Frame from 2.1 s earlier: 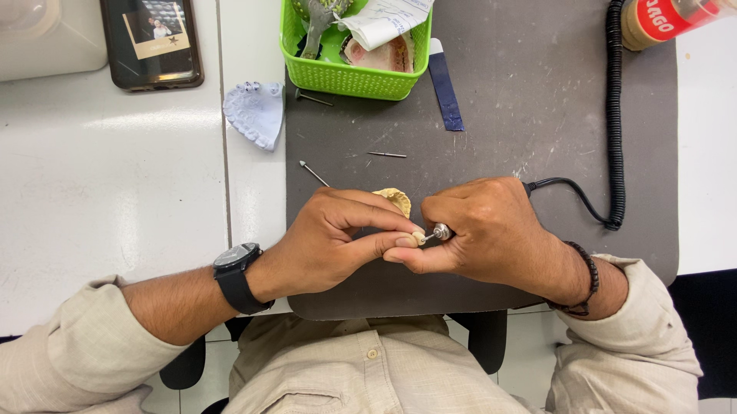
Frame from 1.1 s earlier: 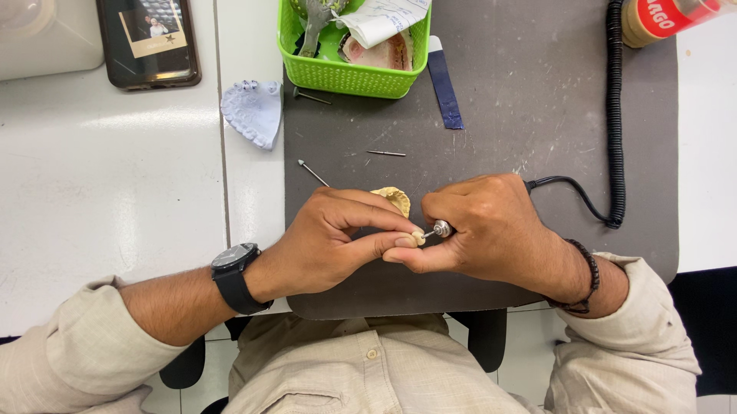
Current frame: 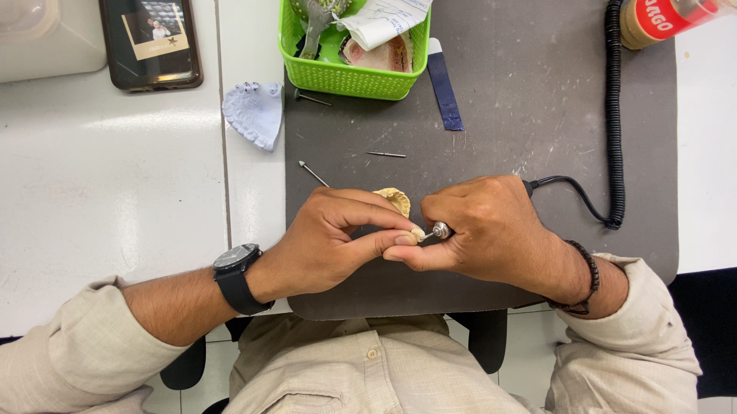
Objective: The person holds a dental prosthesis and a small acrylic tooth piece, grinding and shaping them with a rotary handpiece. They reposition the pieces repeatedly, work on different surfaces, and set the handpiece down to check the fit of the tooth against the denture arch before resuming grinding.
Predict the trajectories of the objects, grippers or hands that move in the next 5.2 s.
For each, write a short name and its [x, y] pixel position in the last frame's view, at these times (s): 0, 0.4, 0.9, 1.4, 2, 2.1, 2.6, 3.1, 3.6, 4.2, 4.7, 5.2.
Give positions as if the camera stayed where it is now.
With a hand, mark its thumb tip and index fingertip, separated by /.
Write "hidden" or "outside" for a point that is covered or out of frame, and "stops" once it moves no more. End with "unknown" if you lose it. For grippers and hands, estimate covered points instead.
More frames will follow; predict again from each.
small cream acrylic tooth piece: [418, 233] [418, 237] [414, 225] [405, 201] [419, 231] [421, 241] [420, 246] [421, 244] [420, 243] [421, 245] [418, 231] [401, 186]
corded rotary dental handpiece: [442, 230] [444, 229] [444, 231] [480, 235] [464, 226] [451, 225] [444, 231] [444, 231] [444, 235] [447, 232] [458, 234] [469, 149]
left hand: [400, 239]/[412, 232] [398, 242]/[412, 233] [397, 233]/[406, 222] [397, 212]/[400, 203] [407, 242]/[416, 232] [408, 249]/[419, 241] [404, 252]/[417, 247] [406, 251]/[417, 244] [404, 250]/[417, 245] [403, 251]/[416, 246] [404, 237]/[415, 227] [391, 198]/[400, 185]
right hand: [392, 255]/[445, 235] [392, 255]/[446, 235] [395, 250]/[437, 230] [417, 205]/[417, 191] [404, 260]/[463, 222] [394, 261]/[461, 223] [393, 272]/[456, 232] [393, 271]/[456, 233] [393, 271]/[458, 236] [396, 272]/[463, 234] [406, 271]/[465, 233] [446, 157]/[443, 127]

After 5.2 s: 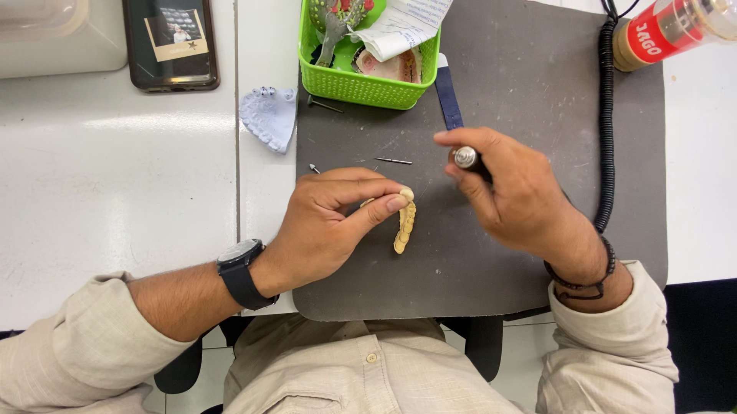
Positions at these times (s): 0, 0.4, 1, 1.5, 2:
small cream acrylic tooth piece: [407, 194] [420, 225] [421, 234] stops
corded rotary dental handpiece: [472, 162] [449, 216] [447, 227] stops
left hand: [397, 206]/[405, 194] [407, 235]/[418, 226] [406, 241]/[418, 233] stops
right hand: [450, 169]/[448, 141] [400, 247]/[455, 217] [402, 253]/[462, 228] stops

